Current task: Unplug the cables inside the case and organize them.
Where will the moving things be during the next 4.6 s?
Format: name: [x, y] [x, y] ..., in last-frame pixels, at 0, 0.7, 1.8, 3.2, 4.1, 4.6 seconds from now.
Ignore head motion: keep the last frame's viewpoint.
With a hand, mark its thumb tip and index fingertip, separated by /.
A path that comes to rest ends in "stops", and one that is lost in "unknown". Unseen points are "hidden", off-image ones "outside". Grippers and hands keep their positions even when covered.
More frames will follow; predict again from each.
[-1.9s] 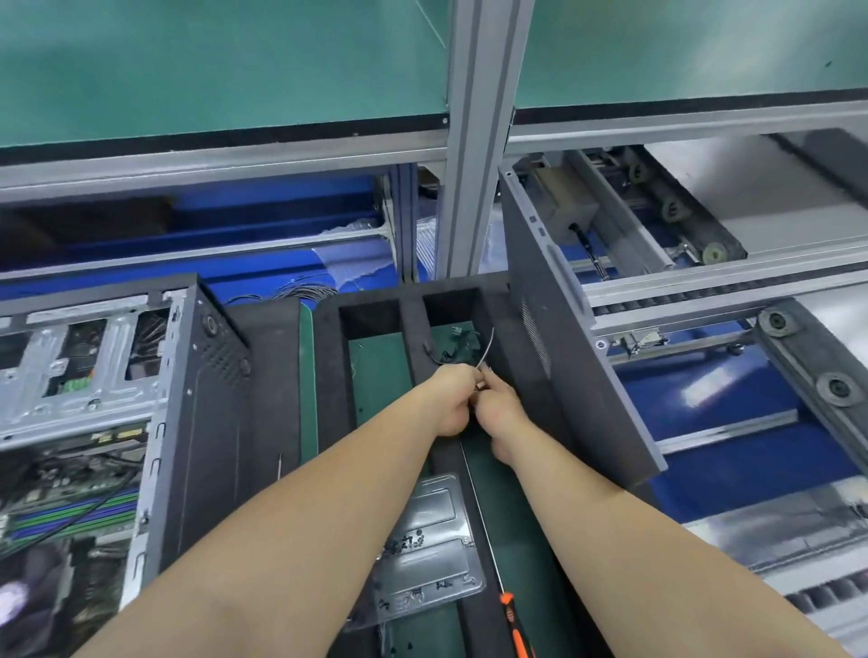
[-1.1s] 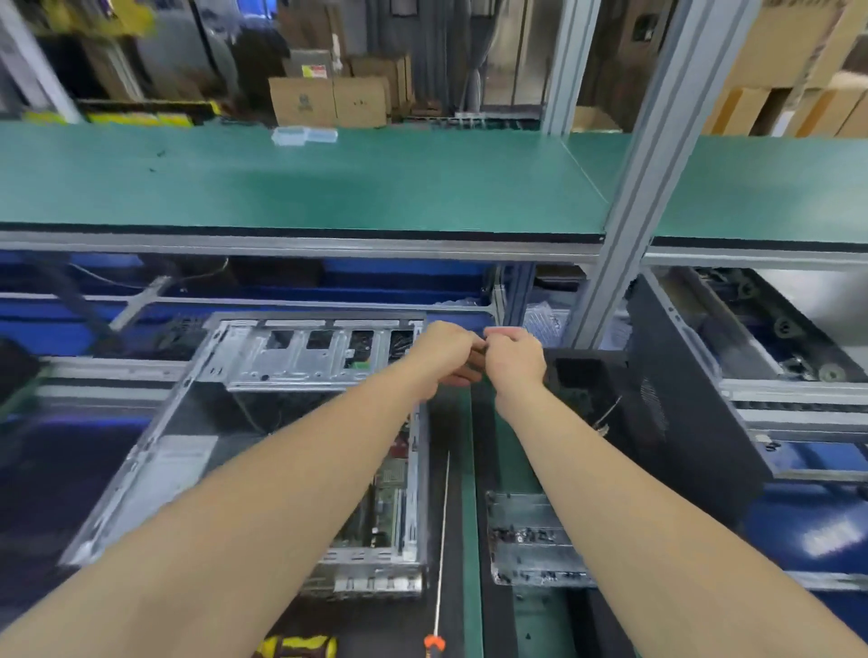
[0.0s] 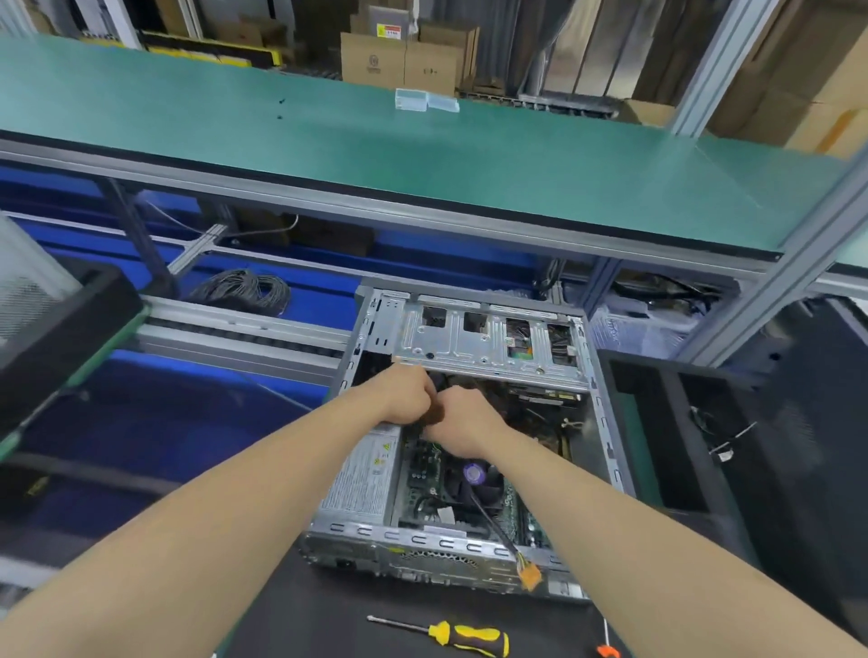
black cable with orange connector: [488, 520] [488, 520] [488, 520] [530, 508] [529, 525] [524, 526]
left hand: [417, 400]/[437, 413] [403, 401]/[429, 413] [401, 405]/[416, 410] [418, 451]/[425, 449] [426, 433]/[419, 440] [440, 430]/[422, 436]
right hand: [428, 432]/[439, 434] [428, 447]/[426, 431] [440, 431]/[438, 434] [491, 480]/[496, 439] [498, 529]/[480, 441] [517, 505]/[512, 491]

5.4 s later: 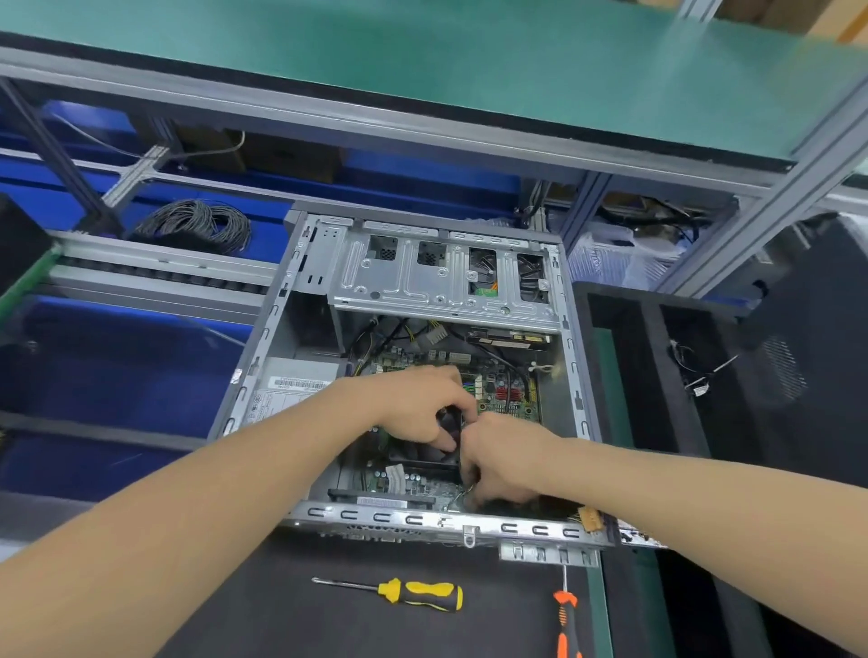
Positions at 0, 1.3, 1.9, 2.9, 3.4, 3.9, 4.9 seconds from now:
black cable with orange connector: [458, 423] [462, 427] [463, 427] [477, 442] [479, 440] [481, 432] [489, 443]
left hand: [453, 446]/[472, 422] [460, 432]/[466, 428] [461, 433]/[466, 429] [460, 443]/[467, 435] [459, 443]/[467, 433] [458, 444]/[466, 434] [610, 422]/[607, 442]
right hand: [461, 500]/[468, 488] [470, 498]/[494, 499] [474, 497]/[498, 496] [490, 483]/[499, 489] [492, 482]/[504, 488] [482, 490]/[505, 488] [639, 420]/[628, 419]

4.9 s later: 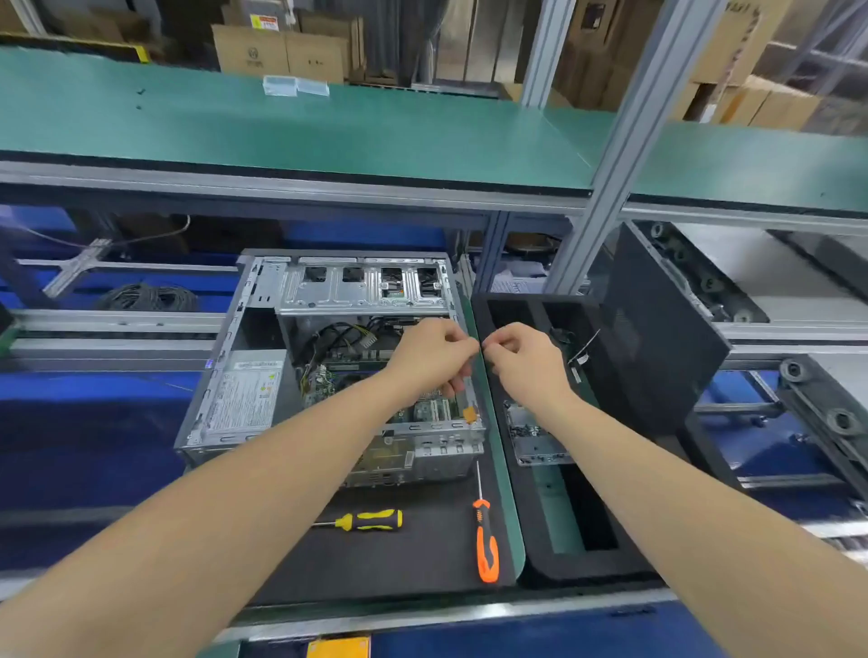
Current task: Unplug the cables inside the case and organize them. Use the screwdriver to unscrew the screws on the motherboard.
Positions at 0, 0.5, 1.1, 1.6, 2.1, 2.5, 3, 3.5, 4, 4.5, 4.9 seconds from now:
orange-handled long screwdriver: [481, 505] [481, 503] [517, 476] [533, 369] [421, 253] [340, 207] [320, 198] [284, 205] [285, 215] [290, 214] [300, 223]
left hand: [468, 347]/[469, 361] [448, 498]/[449, 499] [471, 495]/[525, 480] [492, 350]/[523, 343] [349, 294]/[360, 288] [313, 282]/[312, 278] [316, 288]/[311, 287] [296, 301]/[298, 312] [306, 361]/[304, 369] [289, 372]/[287, 376] [287, 367]/[321, 354]
right hand: [490, 347]/[484, 347] [488, 491]/[500, 480] [518, 487]/[517, 484] [559, 394]/[544, 385] [444, 229]/[458, 221] [324, 162]/[340, 157] [282, 152]/[290, 136] [259, 187]/[273, 169] [260, 190]/[268, 167] [267, 190]/[276, 168] [279, 202]/[290, 182]

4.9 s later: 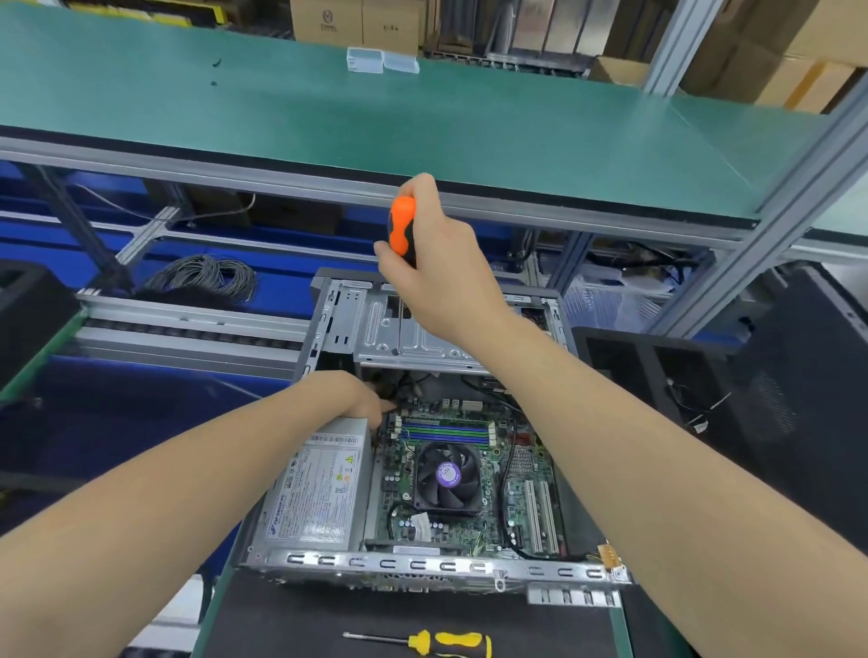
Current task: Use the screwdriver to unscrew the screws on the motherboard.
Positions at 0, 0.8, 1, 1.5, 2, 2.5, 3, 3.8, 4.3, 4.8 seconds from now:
left hand: [358, 419]/[395, 398] [359, 416]/[378, 402] [363, 424]/[369, 407] [357, 422]/[386, 397] [357, 419]/[386, 399] [356, 416]/[385, 399] [356, 416]/[382, 399] [357, 416]/[385, 398] [389, 372]/[404, 385] [397, 310]/[417, 312]
right hand: [383, 243]/[400, 217] [383, 237]/[398, 211] [384, 234]/[400, 210] [383, 237]/[399, 214] [382, 241]/[397, 219] [383, 245]/[402, 228] [389, 242]/[406, 225] [380, 250]/[399, 231] [383, 265]/[392, 243] [383, 260]/[403, 255]

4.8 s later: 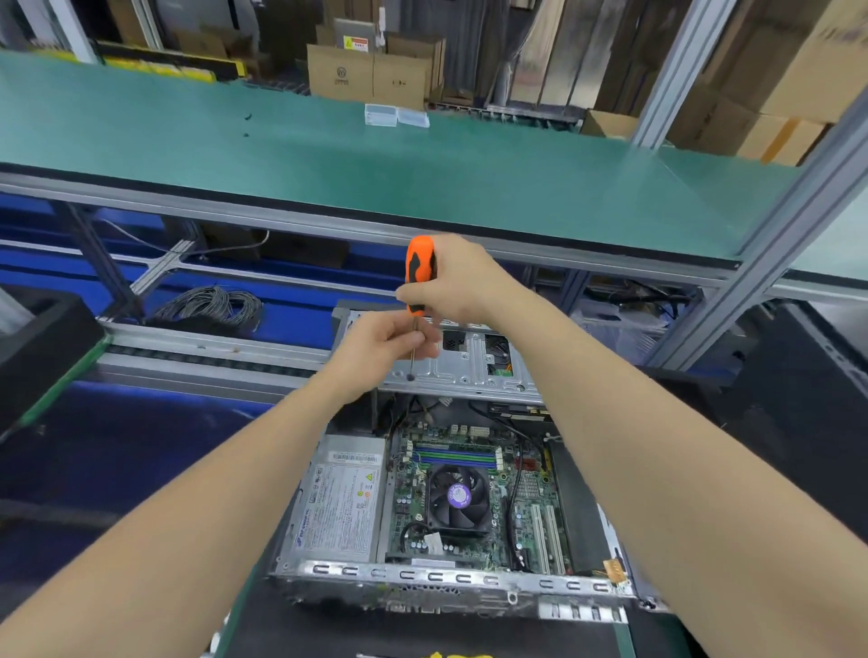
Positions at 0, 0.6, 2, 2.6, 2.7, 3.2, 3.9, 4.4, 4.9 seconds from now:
orange-handled long screwdriver: [416, 311] [419, 309] [410, 311] [422, 297] [412, 341] [417, 306] [414, 309] [417, 306] [411, 311]
left hand: [413, 338]/[431, 340] [415, 337]/[429, 341] [416, 322]/[421, 319] [423, 311]/[439, 309] [422, 314]/[437, 313] [420, 308]/[436, 303] [413, 312]/[429, 299] [410, 329]/[435, 329] [402, 332]/[424, 344]
right hand: [405, 293]/[423, 290] [402, 273]/[428, 267] [392, 291]/[419, 280] [383, 242]/[414, 247] [384, 254]/[391, 250] [395, 283]/[418, 273] [392, 270]/[424, 266] [424, 291]/[407, 290] [371, 290]/[399, 272]

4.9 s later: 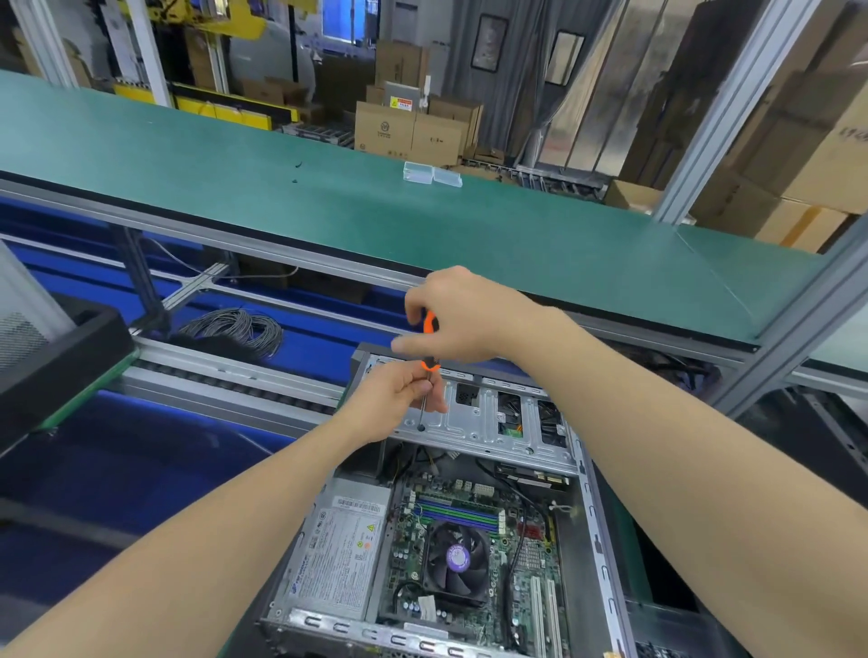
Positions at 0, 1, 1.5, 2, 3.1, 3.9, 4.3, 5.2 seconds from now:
orange-handled long screwdriver: [430, 365] [434, 364] [433, 365] [433, 364] [432, 367] [434, 362] [442, 367] [453, 344]
left hand: [418, 383]/[439, 397] [426, 376]/[444, 389] [422, 375]/[438, 390] [425, 376]/[443, 387] [424, 381]/[439, 389] [389, 472]/[395, 462] [382, 475]/[382, 461] [407, 461]/[388, 451]
right hand: [395, 344]/[423, 328] [443, 356]/[433, 351] [404, 301]/[443, 305] [452, 342]/[435, 348] [424, 342]/[432, 337] [411, 345]/[429, 329] [434, 351]/[438, 326] [445, 321]/[457, 302]

